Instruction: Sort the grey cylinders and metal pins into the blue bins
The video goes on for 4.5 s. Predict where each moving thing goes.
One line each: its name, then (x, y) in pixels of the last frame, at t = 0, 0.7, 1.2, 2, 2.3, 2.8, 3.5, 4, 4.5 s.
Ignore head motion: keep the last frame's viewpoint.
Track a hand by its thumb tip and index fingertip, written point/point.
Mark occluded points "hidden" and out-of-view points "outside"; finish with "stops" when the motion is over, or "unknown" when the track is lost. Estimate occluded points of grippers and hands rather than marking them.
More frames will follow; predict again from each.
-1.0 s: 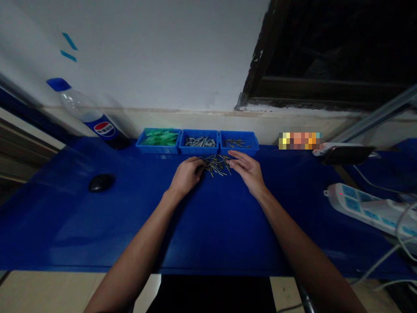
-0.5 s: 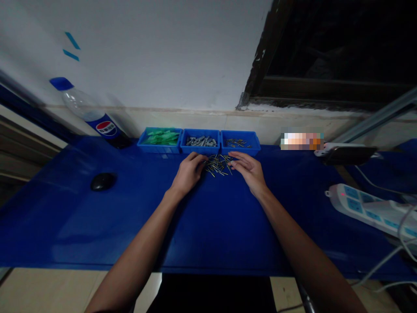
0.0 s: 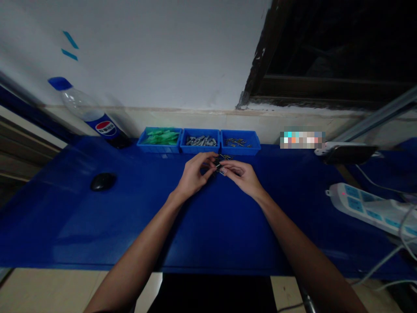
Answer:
metal pin: hidden hidden hidden (206, 158) (219, 165) (220, 168) hidden hidden hidden
left hand: (215, 169)/(218, 157) (206, 167)/(209, 163) (206, 171)/(210, 169) (204, 160)/(205, 156) (217, 167)/(217, 159) (218, 171)/(220, 162) (207, 169)/(210, 165) (203, 166)/(209, 165) (212, 165)/(212, 157)
right hand: (222, 171)/(220, 164) (230, 162)/(231, 147) (229, 163)/(230, 149) (228, 163)/(227, 156) (223, 169)/(221, 160) (222, 171)/(220, 166) (232, 162)/(234, 145) (231, 162)/(229, 158) (224, 168)/(223, 164)

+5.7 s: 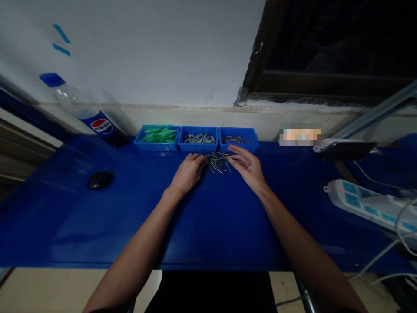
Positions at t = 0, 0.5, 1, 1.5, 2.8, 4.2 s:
left hand: (204, 164)/(208, 165) (207, 161)/(209, 154) (214, 169)/(217, 158) (210, 167)/(214, 167) (217, 166)/(216, 158) (209, 161)/(213, 151)
right hand: (228, 160)/(229, 146) (227, 161)/(226, 152) (224, 164)/(223, 162) (233, 157)/(232, 144) (221, 169)/(220, 164) (227, 161)/(226, 153)

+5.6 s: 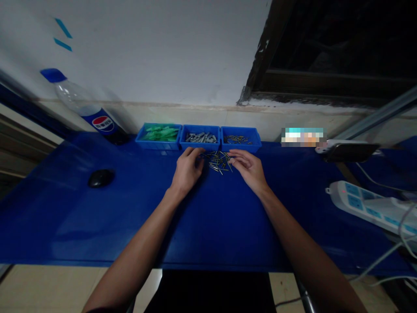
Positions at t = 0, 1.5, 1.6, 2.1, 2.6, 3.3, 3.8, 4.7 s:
left hand: (201, 160)/(207, 152) (203, 166)/(213, 155) (204, 166)/(213, 156) (199, 161)/(207, 158) (215, 163)/(219, 154) (222, 163)/(218, 155) (226, 158)/(219, 156) (205, 158)/(205, 155)
right hand: (230, 160)/(229, 152) (239, 160)/(236, 156) (236, 161)/(233, 158) (230, 163)/(225, 158) (224, 166)/(222, 158) (234, 156)/(237, 141) (233, 157)/(234, 147) (236, 157)/(235, 151)

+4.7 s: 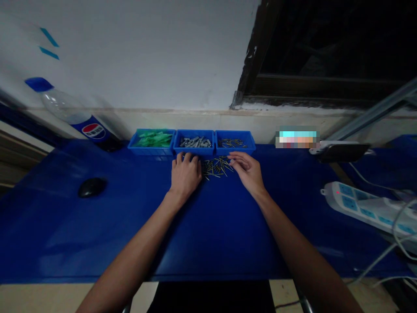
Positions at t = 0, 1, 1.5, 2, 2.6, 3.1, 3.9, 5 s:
left hand: (200, 163)/(199, 160) (216, 165)/(213, 163) (217, 166)/(212, 165) (198, 178)/(200, 167) (191, 176)/(199, 172) (212, 165)/(208, 163) (202, 169)/(208, 167) (212, 170)/(213, 159)
right hand: (230, 161)/(229, 155) (220, 168)/(219, 160) (220, 167)/(220, 164) (223, 158)/(225, 145) (227, 160)/(226, 153) (218, 169)/(217, 161) (224, 162)/(225, 150) (219, 165)/(219, 162)

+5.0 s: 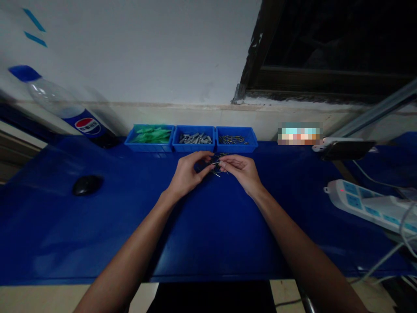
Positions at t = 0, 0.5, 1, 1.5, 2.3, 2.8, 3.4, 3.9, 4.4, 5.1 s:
left hand: (213, 167)/(214, 156) (196, 173)/(203, 171) (189, 167)/(200, 154) (212, 165)/(215, 154) (203, 165)/(209, 163) (207, 163)/(211, 154) (214, 169)/(214, 164) (207, 169)/(211, 169) (207, 164)/(210, 164) (215, 166)/(213, 166)
right hand: (220, 162)/(220, 159) (226, 159)/(226, 148) (227, 159)/(227, 150) (220, 167)/(219, 162) (225, 158)/(226, 143) (222, 162)/(222, 154) (219, 164)/(219, 162) (228, 156)/(227, 148) (228, 158)/(226, 150) (222, 165)/(221, 161)

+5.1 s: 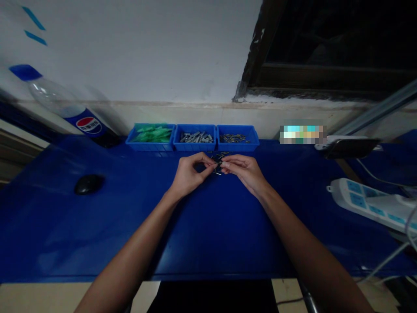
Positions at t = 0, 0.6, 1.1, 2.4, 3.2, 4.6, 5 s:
left hand: (216, 165)/(214, 165) (205, 166)/(209, 164) (218, 167)/(216, 161) (217, 167)/(215, 166) (216, 170)/(219, 168) (220, 168)/(218, 163) (216, 170)/(218, 167)
right hand: (223, 164)/(222, 160) (228, 158)/(230, 144) (221, 166)/(219, 160) (222, 165)/(221, 163) (233, 152)/(235, 139) (222, 166)/(222, 163) (231, 154)/(233, 142)

